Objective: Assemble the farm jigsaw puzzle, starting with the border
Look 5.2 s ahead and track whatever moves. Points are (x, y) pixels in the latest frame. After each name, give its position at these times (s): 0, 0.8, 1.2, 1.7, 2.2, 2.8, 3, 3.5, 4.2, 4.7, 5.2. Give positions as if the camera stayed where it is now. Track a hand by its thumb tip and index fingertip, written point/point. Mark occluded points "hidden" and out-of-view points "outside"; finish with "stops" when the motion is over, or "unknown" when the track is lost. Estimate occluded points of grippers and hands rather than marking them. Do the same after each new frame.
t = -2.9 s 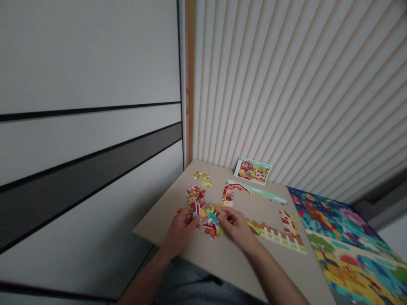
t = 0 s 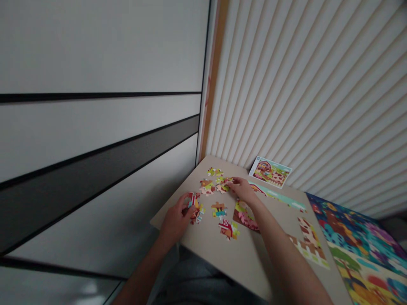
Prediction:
red puzzle piece with white and blue stripes: (192, 200) (188, 198) (191, 200) (194, 199) (200, 199) stops
red barn door puzzle piece: (228, 229) (226, 227) (229, 229) (231, 230) (235, 245) (237, 243) (237, 241) (241, 243) stops
pink and green puzzle piece: hidden (222, 189) (222, 189) (222, 189) (222, 189) (222, 189) (222, 189) (222, 189) (222, 189) (222, 193) (225, 206)
brown, pink and green puzzle piece: (206, 184) (206, 184) (206, 184) (206, 184) (206, 184) (206, 184) (206, 184) (210, 183) (207, 178) (213, 179) (213, 179)
left hand: (194, 207)/(191, 195) (187, 203)/(185, 191) (190, 204)/(186, 192) (192, 206)/(190, 193) (195, 209)/(195, 197) (201, 216)/(205, 211) (206, 215)/(208, 211) (211, 192)/(212, 182) (206, 183)/(209, 175) (225, 196)/(226, 191) (221, 210)/(220, 210)
right hand: (229, 182)/(229, 181) (226, 248)/(219, 236) (235, 252)/(229, 238) (240, 249)/(235, 237) (241, 251)/(235, 239) (235, 254)/(233, 240) (240, 255)/(230, 242) stops

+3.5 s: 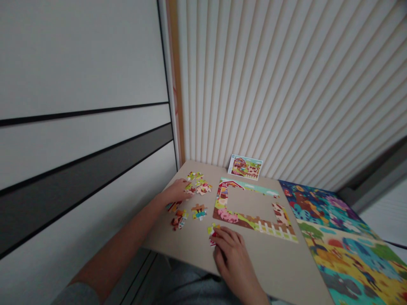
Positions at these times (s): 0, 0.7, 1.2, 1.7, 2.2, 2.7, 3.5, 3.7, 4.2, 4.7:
red-brown puzzle piece with blue window: (207, 187) (207, 187) (207, 187) (207, 187) (205, 188) (206, 184) (234, 201) (236, 205) (237, 210) (236, 201)
pink and green puzzle piece: (203, 191) (203, 191) (202, 194) (206, 206) stops
left hand: (192, 195)/(192, 186) (186, 188)/(188, 180) (205, 196)/(205, 192) (201, 210)/(201, 211) (206, 193)/(206, 187) (210, 186)/(211, 184) (237, 206)/(236, 197) (241, 215)/(239, 200) (240, 207)/(238, 210) (235, 201)/(234, 199)
right hand: (221, 249)/(208, 237) (221, 249)/(209, 238) (220, 250)/(210, 240) (220, 249)/(209, 240) (219, 251)/(208, 241) (217, 250)/(208, 242) (243, 201)/(239, 202) (245, 202)/(241, 203) (243, 204)/(239, 203) (243, 204)/(240, 200)

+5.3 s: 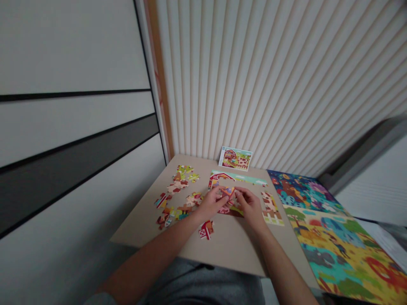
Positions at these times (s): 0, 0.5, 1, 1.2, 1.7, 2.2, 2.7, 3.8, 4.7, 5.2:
red-brown puzzle piece with blue window: (228, 193) (230, 195) (229, 193) (231, 192) (228, 195) (227, 197) (227, 198) (212, 228) (203, 228) (203, 228)
red barn door puzzle piece: (206, 230) (206, 230) (206, 230) (206, 230) (208, 228) (208, 233) (204, 234) (189, 226) stops
left hand: (231, 198)/(228, 191) (232, 201)/(231, 197) (231, 199)/(229, 194) (223, 189)/(222, 184) (209, 242)/(213, 235) (203, 242)/(210, 235) (203, 242)/(208, 229) unknown
right hand: (237, 193)/(235, 189) (238, 192)/(235, 190) (237, 193)/(234, 189) (238, 192)/(235, 188) (236, 194)/(233, 191) (234, 195)/(232, 192) (233, 196)/(230, 193) (217, 224)/(215, 225) (195, 204)/(199, 196) (198, 206)/(196, 194)

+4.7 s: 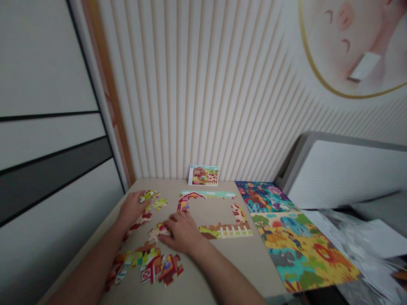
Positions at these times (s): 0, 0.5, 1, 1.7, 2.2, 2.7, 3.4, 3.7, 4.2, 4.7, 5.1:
yellow-green puzzle piece with white spot: (147, 196) (141, 192) (137, 190) (142, 188) (167, 202) (176, 210) (235, 199) stops
left hand: (149, 198)/(145, 192) (145, 195)/(144, 188) (143, 194)/(143, 186) (148, 194)/(146, 184) (168, 211)/(169, 196) (174, 217)/(179, 202) (179, 227)/(185, 212) stops
right hand: (158, 239)/(164, 226) (163, 240)/(160, 225) (171, 220)/(169, 211) (174, 226)/(168, 223) (180, 212)/(178, 206) (183, 209)/(180, 210) (240, 197)/(241, 203) (237, 200)/(239, 204) (238, 201)/(241, 203) (239, 203)/(240, 201) (238, 202)/(238, 202)

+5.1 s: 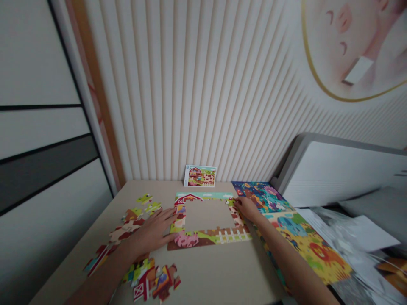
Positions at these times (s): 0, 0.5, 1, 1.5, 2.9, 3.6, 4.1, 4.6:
right hand: (236, 204)/(236, 203) (237, 204)/(233, 201) (235, 206)/(232, 202) (236, 205)/(231, 201) (232, 204)/(230, 201) (238, 210)/(234, 208) (239, 226)/(233, 213) (239, 230)/(233, 215)

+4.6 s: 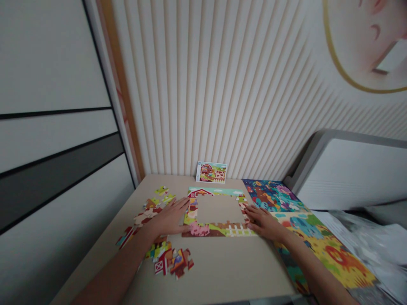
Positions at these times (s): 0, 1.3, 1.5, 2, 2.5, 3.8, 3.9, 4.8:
left hand: (190, 228)/(192, 203) (189, 232)/(193, 207) (189, 232)/(193, 207) (192, 227)/(195, 209) (216, 263)/(213, 236) (217, 261)/(215, 238) (218, 263)/(216, 238) (155, 285)/(159, 266)
right hand: (249, 225)/(243, 211) (253, 231)/(247, 212) (253, 231)/(247, 212) (240, 238)/(234, 221) (227, 250)/(222, 235) (229, 247)/(229, 229) (229, 246)/(228, 230) (224, 254)/(220, 241)

